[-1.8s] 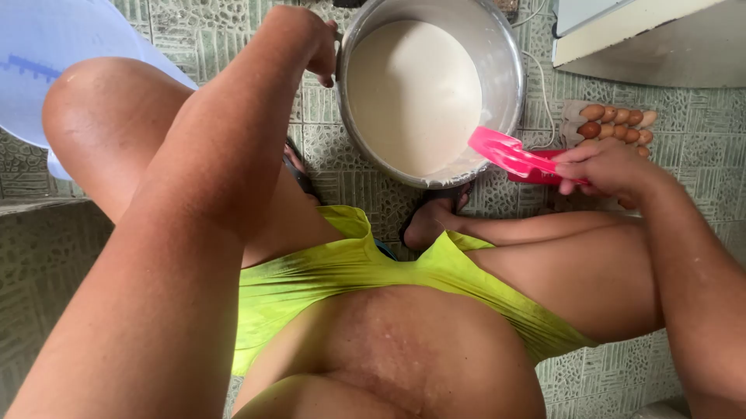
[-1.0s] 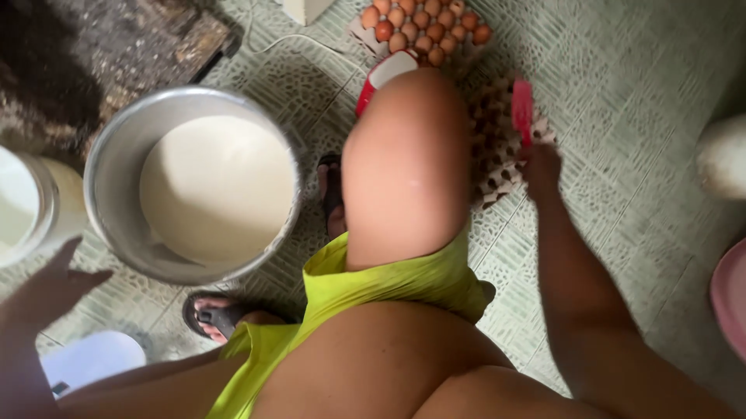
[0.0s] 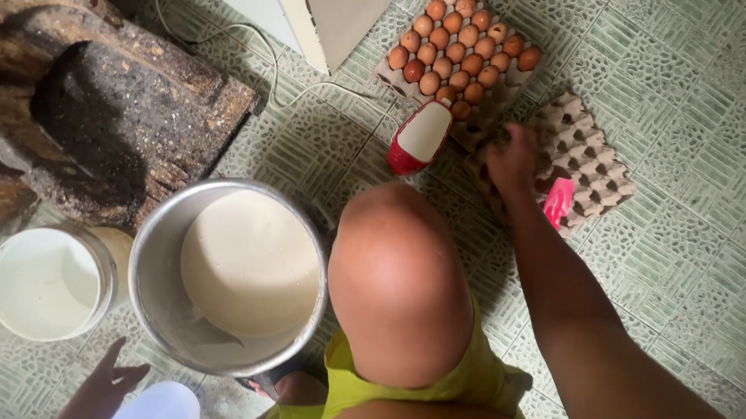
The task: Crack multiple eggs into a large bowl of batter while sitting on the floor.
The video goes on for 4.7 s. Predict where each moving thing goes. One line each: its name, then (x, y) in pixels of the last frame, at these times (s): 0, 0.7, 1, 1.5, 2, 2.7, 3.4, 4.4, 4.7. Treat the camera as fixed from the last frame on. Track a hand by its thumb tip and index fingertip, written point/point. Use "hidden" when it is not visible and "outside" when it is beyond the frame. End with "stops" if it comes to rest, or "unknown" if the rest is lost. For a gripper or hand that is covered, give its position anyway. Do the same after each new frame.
brown egg: (462, 111) (466, 110) (471, 25) (171, 328) (184, 306) (195, 285) (199, 283) (203, 263) (204, 257)
left hand: (147, 369)/(125, 336) (122, 367)/(96, 338) (36, 393)/(4, 351) (142, 365)/(146, 327) (179, 323)/(186, 299) (185, 310)/(190, 291) (181, 312)/(191, 291) (158, 310)/(156, 298) (158, 317)/(163, 294)
right hand: (495, 147)/(507, 124) (468, 109)/(479, 95) (449, 47)/(465, 9) (140, 355)/(143, 320) (170, 342)/(165, 312) (191, 302)/(175, 289) (194, 298)/(169, 288) (187, 288)/(179, 291) (187, 273)/(180, 301)

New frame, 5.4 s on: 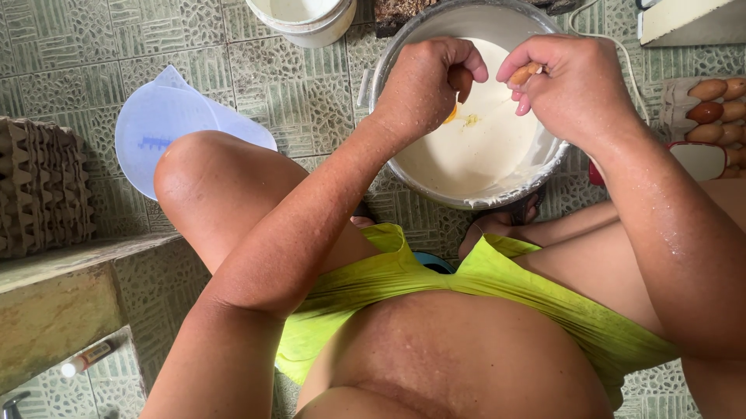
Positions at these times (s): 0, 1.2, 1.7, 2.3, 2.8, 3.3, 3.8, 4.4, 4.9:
brown egg: (522, 76) (450, 90) (362, 35) outside stops
brown egg: hidden hidden hidden outside outside outside outside (744, 162) outside
left hand: (438, 86)/(480, 83) (453, 57)/(473, 70) outside (358, 21)/(342, 12) (310, 1)/outside outside (354, 62)/(376, 24) (418, 65)/(432, 20) (464, 50)/(474, 10)
right hand: (548, 90)/(500, 80) (511, 60)/(488, 40) (518, 84)/(507, 63) (515, 101)/(499, 94) (597, 53)/(563, 42) outside (732, 171)/(745, 163) (712, 167)/(736, 163) outside

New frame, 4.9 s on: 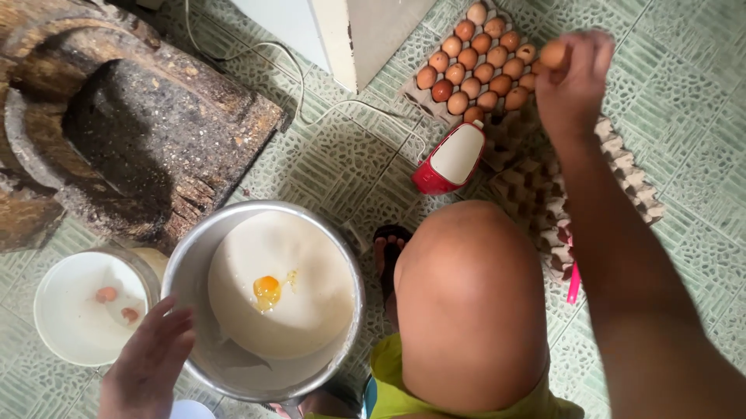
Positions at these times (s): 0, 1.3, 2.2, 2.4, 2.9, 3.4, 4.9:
brown egg: (555, 55) (218, 303) (253, 276) (252, 270) (269, 236) (284, 229) (317, 220)
left hand: (191, 340)/(175, 302) (182, 388)/(173, 358) (170, 377)/(194, 354) (174, 368)/(196, 381) (183, 361)/(196, 356) (193, 359)/(202, 351) outside/(153, 370)
right hand: (555, 63)/(560, 41) (206, 369)/(167, 345) (229, 350)/(188, 352) (206, 350)/(177, 354) (206, 333)/(191, 355) (245, 337)/(195, 357) (209, 357)/(196, 353)

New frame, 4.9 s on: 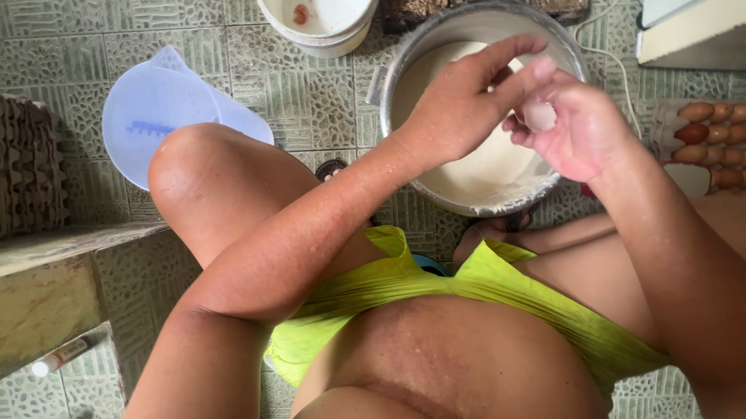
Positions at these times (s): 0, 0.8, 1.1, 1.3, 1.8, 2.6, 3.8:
brown egg: (537, 113) (373, 7) outside stops
brown egg: hidden hidden hidden (698, 177) (698, 177) (696, 176) (547, 88)
left hand: (544, 67)/(545, 49) (467, 186)/(460, 166) (468, 181)/(480, 154) (466, 169)/(482, 142) (472, 152)/(492, 126) (468, 151)/(487, 126) (541, 107)/(533, 70)
right hand: (531, 94)/(521, 82) outside outside outside (692, 184)/(713, 170) (689, 194)/(693, 175) (566, 108)/(561, 52)

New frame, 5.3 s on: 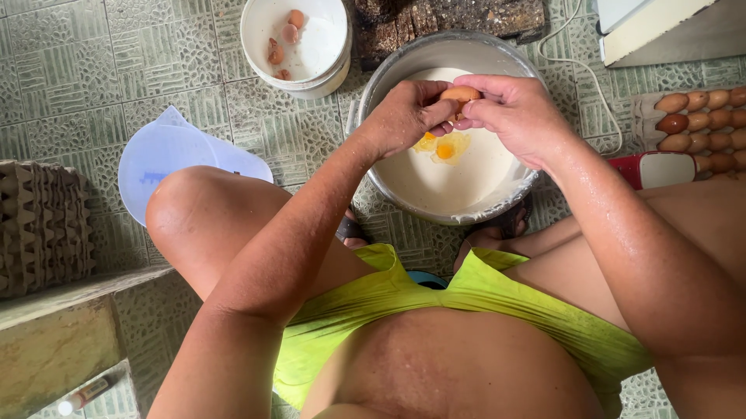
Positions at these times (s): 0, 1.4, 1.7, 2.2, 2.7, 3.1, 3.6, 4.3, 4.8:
brown egg: (460, 97) (474, 97) (479, 105) (479, 101) (427, 90) (406, 138) (388, 131) (290, 40) (290, 40)
brown egg: (720, 182) (720, 182) (720, 182) (720, 182) (720, 182) (720, 182) (720, 182) (728, 181) outside
left hand: (458, 105)/(469, 105) (463, 111)/(482, 91) (465, 121)/(488, 87) (472, 115)/(481, 78) (440, 85)/(453, 64) (441, 145)/(434, 123) (427, 140)/(424, 111) (276, 46)/(293, 27) (480, 97)/(480, 62)
right hand: (462, 110)/(452, 82) (473, 92)/(479, 76) (475, 83)/(482, 72) (488, 92)/(475, 60) (495, 118)/(494, 34) (567, 120)/(528, 80) outside (721, 184)/outside outside

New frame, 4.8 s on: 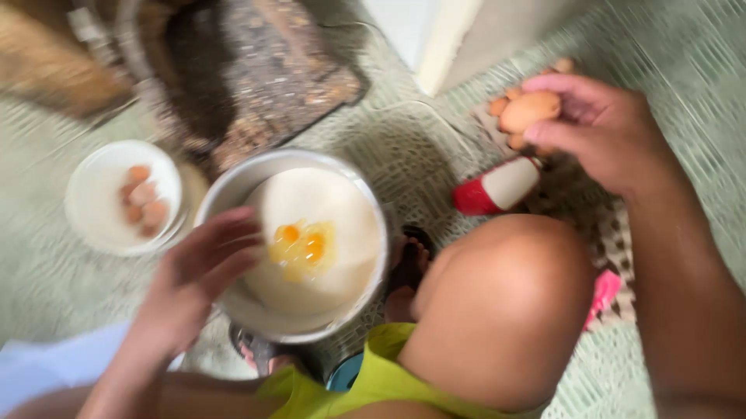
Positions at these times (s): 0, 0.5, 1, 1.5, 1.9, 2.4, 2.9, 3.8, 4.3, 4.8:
brown egg: (530, 112) (252, 253) (259, 241) (255, 243) (244, 243) (251, 233) (265, 249) (248, 250) (285, 240) hidden
left hand: (253, 257)/(250, 214) (245, 283)/(252, 237) (254, 261)/(255, 239) (221, 252)/(243, 253) (217, 271)/(233, 266) (233, 252)/(250, 227) (254, 280)/(262, 262) (216, 284)/(211, 227) (275, 328)/(264, 339) (290, 335)/(288, 323)
right hand: (526, 134)/(525, 89) (236, 295)/(221, 258) (261, 258)/(237, 236) (267, 251)/(254, 233) (274, 234)/(263, 237) (245, 255)/(238, 236) (267, 241)/(253, 245) (265, 282)/(221, 251) (253, 235)/(259, 235) outside/(48, 285)

